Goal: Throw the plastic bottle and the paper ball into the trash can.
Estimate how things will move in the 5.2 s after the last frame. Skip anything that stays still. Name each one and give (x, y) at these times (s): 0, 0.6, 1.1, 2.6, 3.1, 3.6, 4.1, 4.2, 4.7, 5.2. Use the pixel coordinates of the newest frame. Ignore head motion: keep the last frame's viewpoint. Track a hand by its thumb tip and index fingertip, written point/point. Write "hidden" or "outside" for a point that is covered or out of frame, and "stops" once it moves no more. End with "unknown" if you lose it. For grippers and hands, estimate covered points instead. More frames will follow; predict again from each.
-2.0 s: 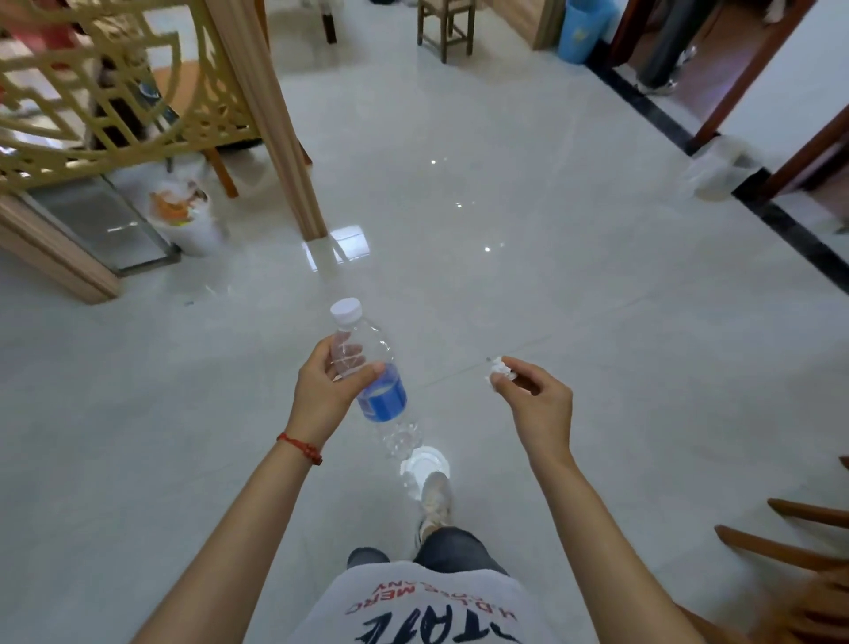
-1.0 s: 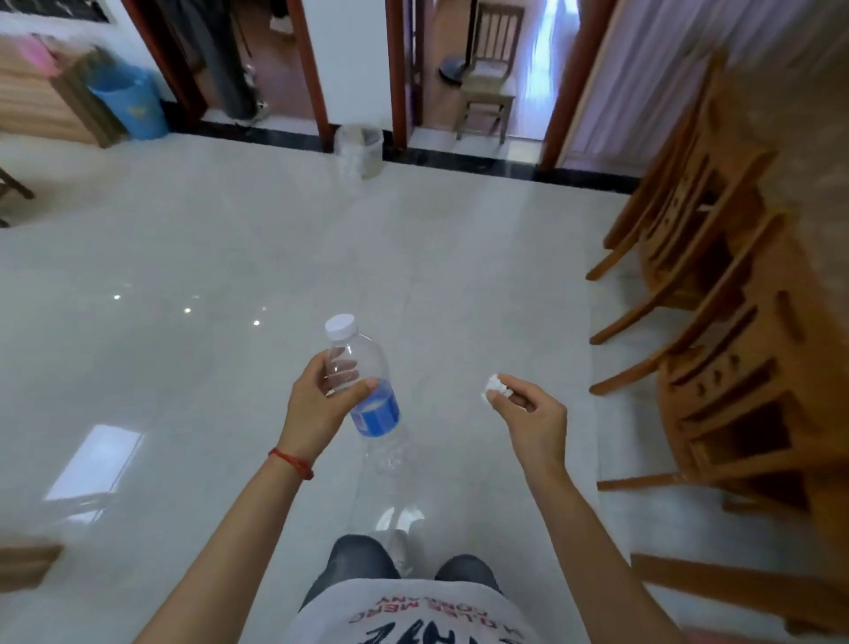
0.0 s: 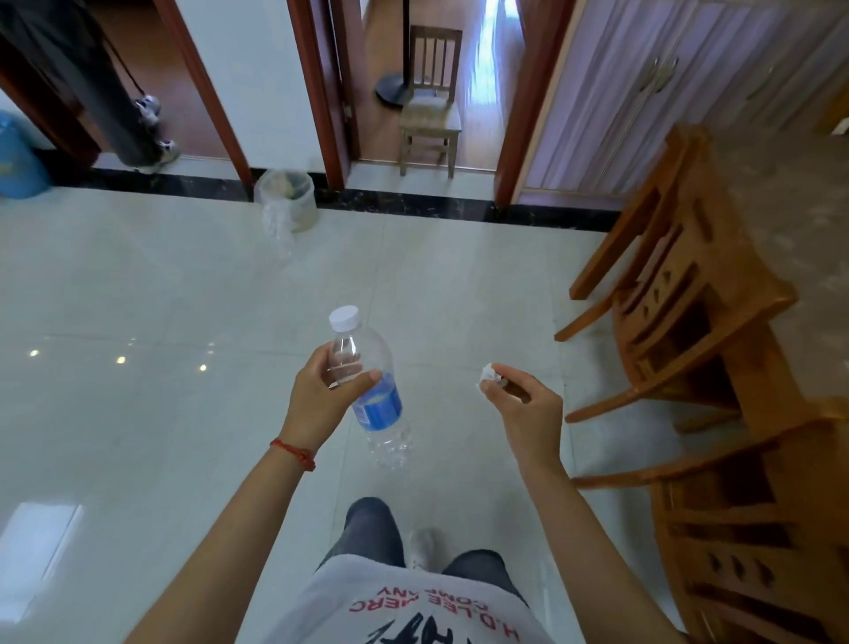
clear plastic bottle with blue label: (373, 392) (404, 189) (452, 119) outside (602, 8) (669, 13) (742, 12) (755, 15) (837, 19) outside
small white paper ball: (490, 377) (481, 213) (513, 139) (575, 30) (640, 43) (693, 58) (765, 47) (781, 45) outside outside
left hand: (372, 368)/(356, 344) (406, 176)/(395, 156) (454, 106)/(444, 93) outside (609, 2)/outside (676, 11)/outside (749, 9)/outside (762, 10)/(778, 4) (842, 17)/outside outside
right hand: (484, 380)/(492, 365) (476, 200)/(483, 194) (510, 123)/(516, 118) (572, 14)/(578, 13) (638, 24)/(645, 22) (694, 35)/(702, 40) (770, 26)/(777, 27) (785, 26)/(795, 24) outside outside

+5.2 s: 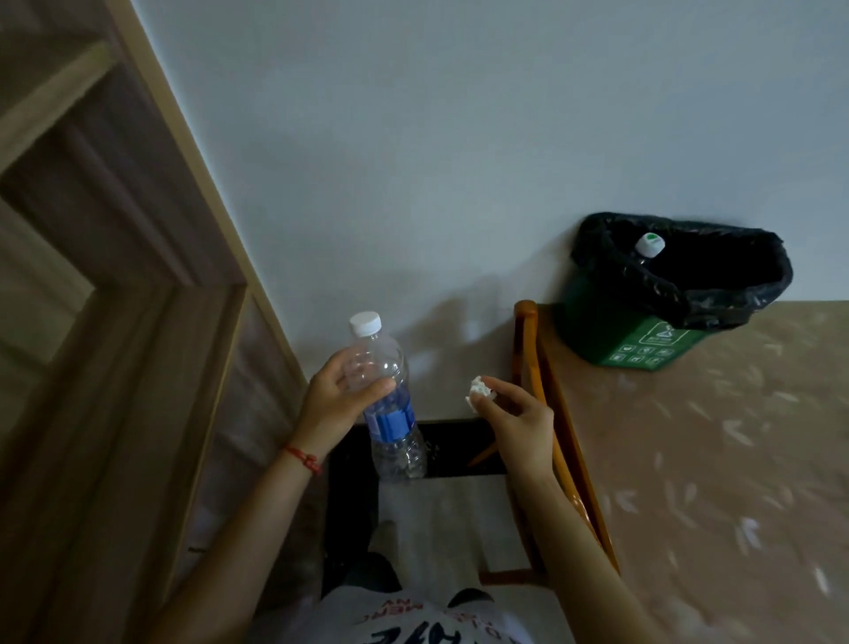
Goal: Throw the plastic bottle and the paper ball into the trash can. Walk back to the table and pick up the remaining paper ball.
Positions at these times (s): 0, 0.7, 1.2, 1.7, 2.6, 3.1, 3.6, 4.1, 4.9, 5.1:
clear plastic bottle with blue label: (387, 402) (420, 303) (512, 281) (567, 282) (583, 259) (652, 193) (709, 202) (714, 259) stops
small white paper ball: (479, 390) (507, 314) (607, 300) (668, 299) (657, 268) hidden hidden hidden hidden hidden
left hand: (391, 385)/(374, 349) (425, 260)/(420, 246) (530, 224)/(527, 219) (601, 221)/(591, 221) (613, 190)/(608, 195) (695, 118)/(671, 124) (750, 159)/(717, 134) (704, 202)/(683, 184) (605, 359)/(607, 326) (617, 367)/(627, 336)
right hand: (473, 393)/(481, 377) (498, 303)/(507, 295) (601, 292)/(614, 279) (660, 292)/(677, 279) (698, 246)/(718, 243) (661, 326)/(691, 318) (657, 338)/(688, 324) (650, 338)/(678, 327) (637, 397)/(667, 386) (652, 412)/(686, 407)

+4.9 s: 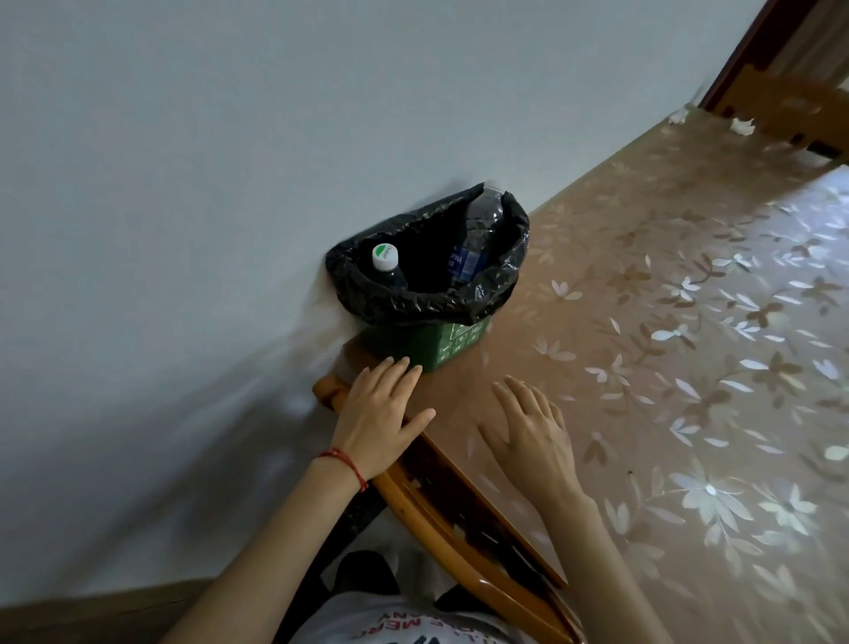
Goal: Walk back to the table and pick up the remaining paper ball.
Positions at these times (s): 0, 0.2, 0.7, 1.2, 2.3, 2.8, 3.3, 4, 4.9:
left hand: (432, 404)/(416, 360) (447, 404)/(438, 358) (509, 443)/(521, 398) outside/(727, 613) outside unknown
right hand: (478, 421)/(496, 387) (498, 427)/(520, 397) (592, 531)/(641, 522) outside unknown

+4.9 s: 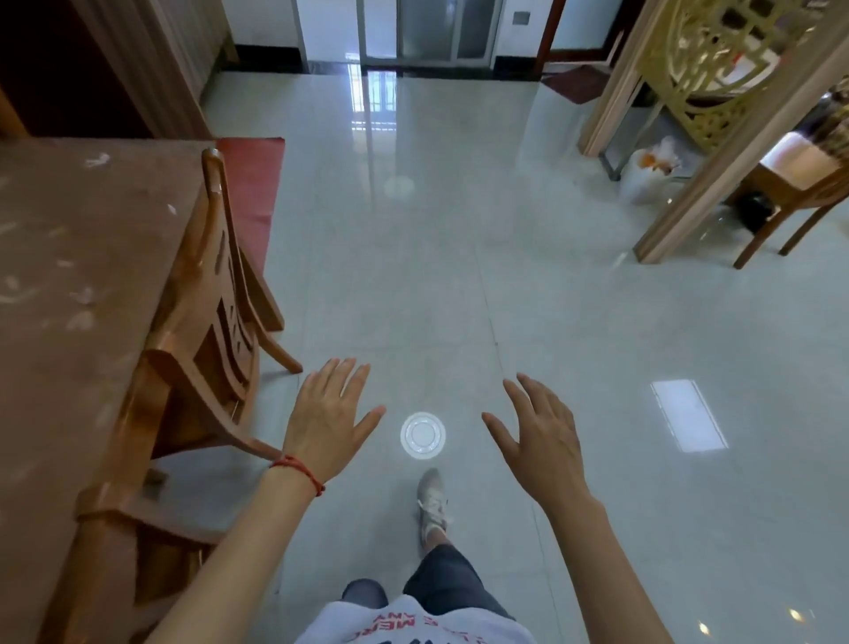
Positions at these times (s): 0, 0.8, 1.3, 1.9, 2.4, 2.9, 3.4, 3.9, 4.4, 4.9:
left hand: (383, 404)/(359, 367) (369, 135)/(347, 152) (325, 76)/(308, 91) (278, 29)/(259, 41) (224, 41)/(204, 63) (127, 12)/(114, 51) (48, 2)/(32, 41) outside outside outside
right hand: (488, 415)/(508, 382) (431, 162)/(441, 151) (384, 82)/(393, 76) (327, 27)/(326, 22) (257, 34)/(251, 30) (169, 22)/(162, 19) (84, 6)/(72, 4) outside outside outside

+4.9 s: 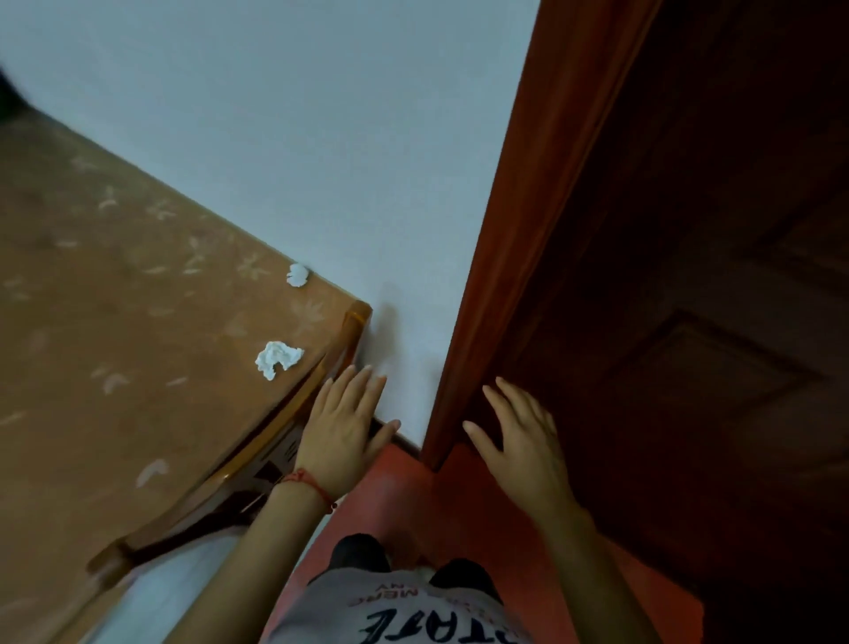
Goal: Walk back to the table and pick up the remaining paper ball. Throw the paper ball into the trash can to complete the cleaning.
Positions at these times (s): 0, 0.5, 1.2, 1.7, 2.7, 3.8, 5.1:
larger crumpled white tissue: (277, 357) (277, 357) (277, 357) (277, 357) (265, 332) (213, 349) outside
small white paper ball: (297, 275) (297, 275) (297, 275) (297, 275) (297, 275) (285, 283) (37, 462)
left hand: (403, 413)/(380, 372) (307, 418)/(275, 389) (243, 343)/(218, 323) (263, 343)/(247, 358) (252, 341)/(249, 337) (201, 361)/(199, 358) outside
right hand: (467, 419)/(485, 380) (382, 388)/(385, 349) (301, 313)/(307, 283) (299, 291)/(303, 269) (284, 268)/(286, 259) (279, 283)/(277, 280) (24, 477)/(10, 465)

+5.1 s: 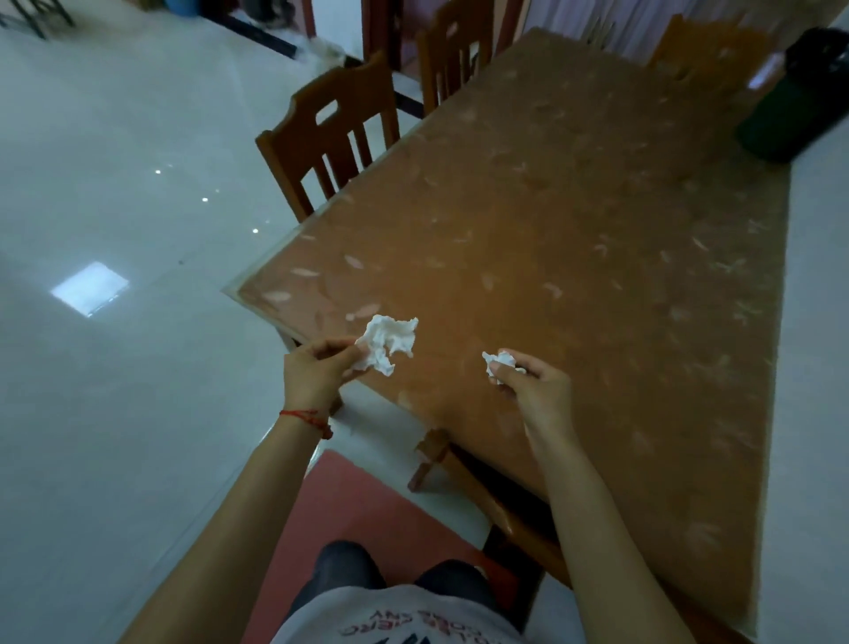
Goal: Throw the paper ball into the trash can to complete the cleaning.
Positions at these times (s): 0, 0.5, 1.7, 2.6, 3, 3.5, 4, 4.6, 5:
larger crumpled white tissue: (386, 341) (115, 382) outside outside outside (84, 8) outside outside outside
small white paper ball: (500, 365) (254, 339) outside outside (52, 50) (130, 29) (190, 4) outside outside
left hand: (364, 346)/(362, 343) (104, 390)/(98, 392) outside outside outside (82, 16)/(79, 10) outside outside outside
right hand: (490, 366)/(496, 350) (247, 346)/(250, 327) outside outside (45, 51)/(54, 53) (125, 26)/(136, 30) (189, 6)/outside outside outside

